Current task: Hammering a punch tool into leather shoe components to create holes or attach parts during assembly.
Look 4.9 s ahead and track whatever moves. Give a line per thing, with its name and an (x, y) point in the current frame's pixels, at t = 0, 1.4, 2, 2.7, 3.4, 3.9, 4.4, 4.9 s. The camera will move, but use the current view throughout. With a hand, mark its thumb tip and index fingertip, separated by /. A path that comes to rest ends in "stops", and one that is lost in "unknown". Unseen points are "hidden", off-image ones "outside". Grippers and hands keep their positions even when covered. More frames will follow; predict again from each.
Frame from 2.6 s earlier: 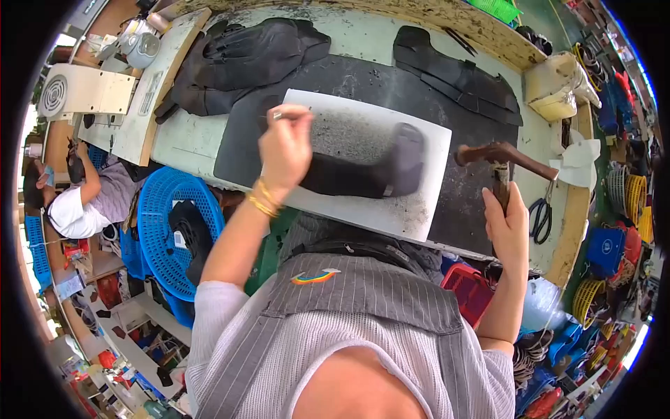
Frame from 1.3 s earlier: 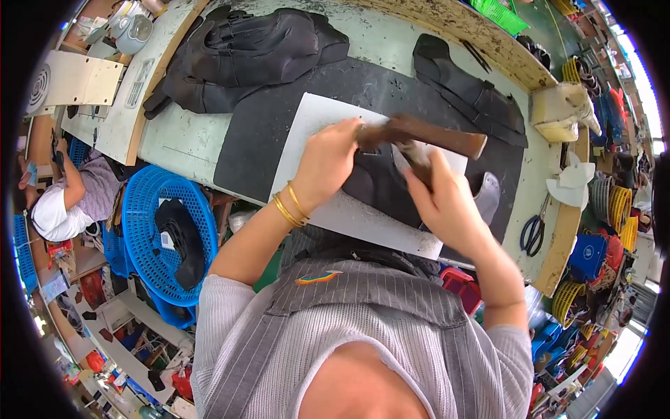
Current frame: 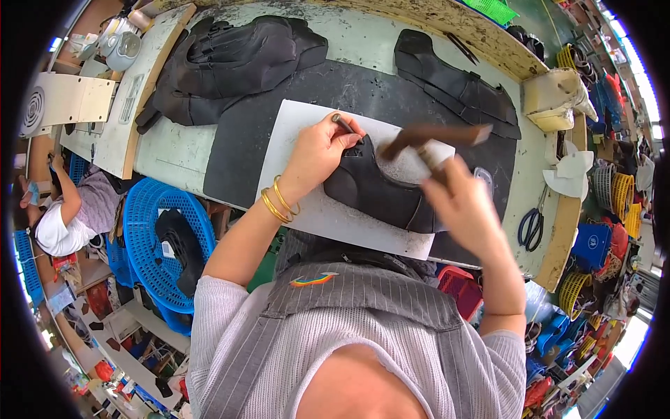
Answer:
rusty cobbler's hammer: (430, 155) (444, 171) (518, 167) (435, 202) (446, 184) (498, 172) (466, 201) (474, 190)
metal hole punch: (343, 126) (284, 58) (323, 93) (371, 141) (379, 146) (384, 150) (386, 153) hidden
black leather shoe upper: (403, 204) (412, 205) (457, 83) stops
black leather shoe upper: (251, 52) (251, 52) (295, 168) (407, 176) stops
left hand: (351, 133)/(355, 130) (284, 69)/(275, 59) (328, 135)/(315, 130) (381, 152)/(382, 149) (389, 158)/(390, 152) (390, 160)/(392, 157) (391, 161)/(396, 157) (406, 173)/(405, 167)
right hand: (425, 184)/(443, 180) (421, 208)/(446, 189) (500, 184)/(501, 186) (429, 220)/(440, 209) (450, 204)/(465, 200) (485, 198)/(501, 201) (459, 223)/(472, 224) (480, 212)/(491, 206)

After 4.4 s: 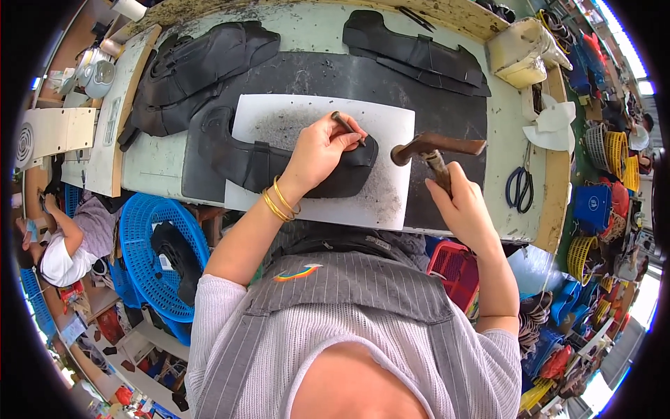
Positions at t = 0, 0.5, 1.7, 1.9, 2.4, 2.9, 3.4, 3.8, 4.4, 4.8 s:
rusty cobbler's hammer: (435, 161) (431, 140) (358, 152) (356, 140) (360, 129) (377, 75) (368, 136) (442, 14) (406, 111) (472, 69)
metal hole punch: (347, 127) hidden (270, 99) (273, 99) (277, 95) (289, 96) (294, 90) (309, 94) (222, 43) (211, 70)
black leather shoe upper: (274, 167) (274, 167) (274, 167) (274, 167) (274, 167) (274, 167) (274, 167) (274, 167) (381, 166) (420, 52)
left hand: (352, 133)/(357, 129) (367, 142)/(366, 136) (285, 102)/(285, 100) (288, 102)/(287, 102) (289, 99)/(293, 96) (300, 104)/(302, 98) (305, 97)/(307, 93) (315, 103)/(317, 98) (231, 49)/(221, 46) (220, 81)/(211, 74)
right hand: (431, 185)/(446, 184) (441, 161)/(455, 155) (359, 172)/(377, 166) (364, 161)/(382, 151) (363, 150)/(379, 141) (376, 101)/(397, 97) (371, 156)/(386, 151) (407, 59)/(428, 59) (393, 150)/(413, 133) (453, 88)/(466, 91)

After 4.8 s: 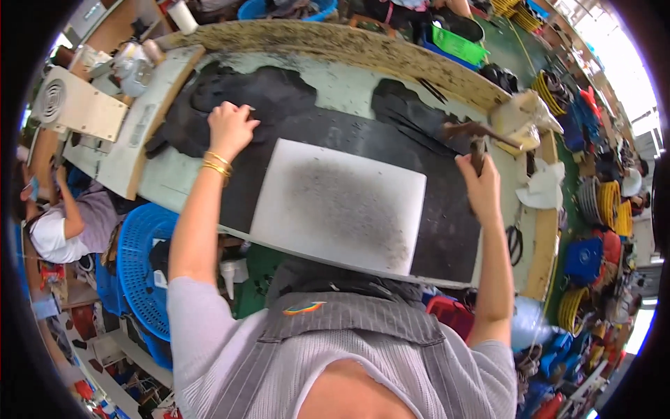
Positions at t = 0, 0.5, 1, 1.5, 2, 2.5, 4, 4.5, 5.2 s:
rusty cobbler's hammer: (477, 144) (471, 215) (420, 233) (423, 235) (423, 236) (426, 240) (445, 229) (454, 233) (393, 220)
metal hole punch: (249, 109) (359, 202) (355, 179) (359, 188) (364, 185) (367, 189) (385, 203) (281, 193) (296, 175)
black leather shoe upper: (249, 96) (315, 222) (335, 225) (335, 225) (335, 225) (335, 225) (335, 225) (332, 235) (386, 230)
left hand: (256, 121)/(248, 113) (355, 209)/(349, 205) (368, 189)/(366, 183) (370, 197)/(369, 192) (370, 194)/(375, 190) (374, 198)/(375, 192) (387, 202)/(384, 199) (297, 193)/(293, 189) (315, 178)/(310, 174)
right hand: (460, 160)/(470, 163) (454, 233)/(459, 235) (415, 252)/(426, 251) (418, 251)/(428, 247) (420, 253)/(433, 253) (421, 257)/(433, 258) (442, 248)/(454, 244) (445, 253)/(453, 260) (395, 243)/(411, 238)

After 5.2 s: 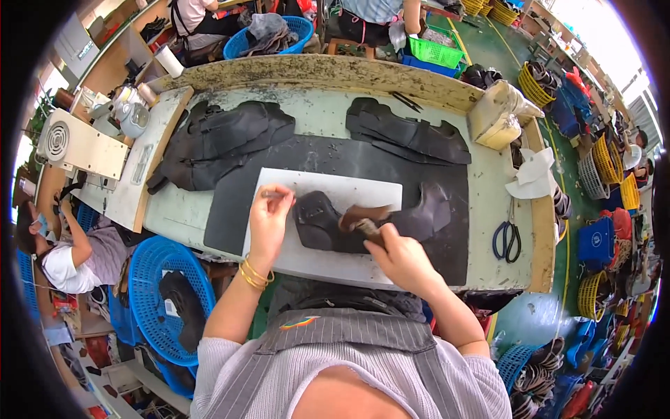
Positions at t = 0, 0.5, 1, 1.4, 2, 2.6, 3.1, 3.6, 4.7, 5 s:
rusty cobbler's hammer: (367, 225) (365, 225) (367, 228) (366, 169) (364, 203) (362, 226) (366, 203) (373, 235) (424, 134) (442, 175)
metal hole punch: (274, 195) (278, 197) (286, 199) (302, 202) (297, 191) (302, 188) (312, 192) (303, 214) (241, 123) hidden
black leather shoe upper: (372, 233) (372, 233) (372, 233) (372, 233) (372, 233) (372, 233) (372, 233) (365, 238) (402, 152) (409, 138)
left hand: (292, 195)/(287, 193) (288, 200)/(286, 193) (297, 205)/(296, 201) (304, 207)/(301, 203) (307, 198)/(307, 196) (311, 193)/(313, 190) (314, 190)/(315, 190) (315, 215)/(306, 193) (248, 123)/(243, 115) (240, 140)/(228, 130)
right hand: (372, 246)/(388, 240) (364, 244)/(379, 240) (365, 243)/(380, 241) (345, 200)/(362, 192) (366, 219)/(382, 215) (362, 244)/(378, 240) (365, 223)/(378, 216) (372, 250)/(383, 243) (420, 152)/(431, 137) (423, 185)/(432, 182)

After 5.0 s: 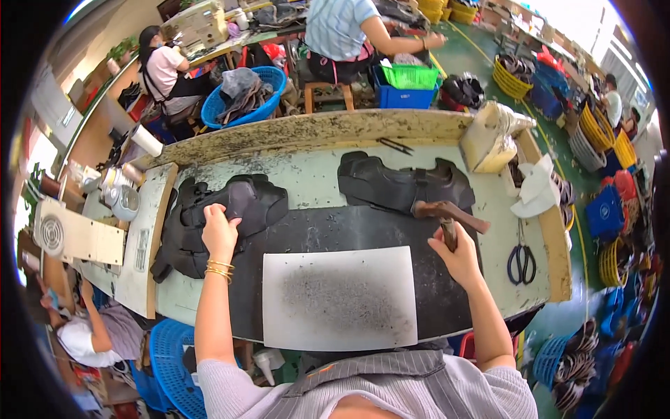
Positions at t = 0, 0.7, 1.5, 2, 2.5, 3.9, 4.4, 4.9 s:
rusty cobbler's hammer: (448, 223) (429, 280) (382, 305) (385, 304) hidden (391, 308) stops
black leather shoe upper: (232, 206) (302, 303) (301, 313) stops
left hand: (236, 219)/(222, 211) (298, 292)/(291, 285) (342, 294)/(330, 293) stops
right hand: (431, 239)/(439, 233) (418, 302)/(431, 298) (388, 322)/(399, 313) (391, 320)/(400, 312) unknown

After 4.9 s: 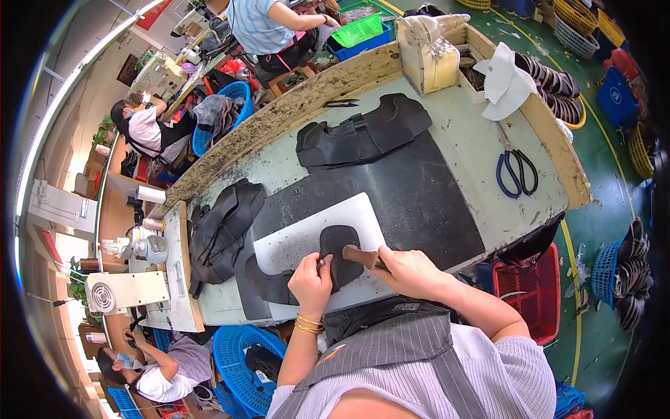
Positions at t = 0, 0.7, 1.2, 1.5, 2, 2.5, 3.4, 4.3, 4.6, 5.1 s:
rusty cobbler's hammer: (372, 260) (372, 258) (386, 250) (403, 242) (400, 239) (374, 244) (375, 224) (373, 217) (405, 215) (398, 210)
metal hole punch: (320, 265) (323, 264) (325, 261) (323, 257) (284, 282) (316, 235) (317, 228) (332, 224) (336, 227) (319, 224)
left hand: (329, 256)/(320, 258) (332, 256)/(321, 257) (333, 257)/(323, 256) (335, 259)/(323, 251) (276, 277)/(286, 279) (330, 236)/(325, 233) (327, 229)/(327, 227) (341, 231)/(338, 228) (345, 230)/(344, 229) (330, 223)/(329, 225)
right hand: (374, 271)/(386, 260) (375, 274)/(388, 262) (384, 272)/(391, 256) (395, 266)/(405, 250) (395, 263)/(404, 242) (384, 262)/(389, 246) (386, 249)/(401, 238) (383, 243)/(394, 233) (411, 239)/(429, 234) (407, 235)/(423, 227)

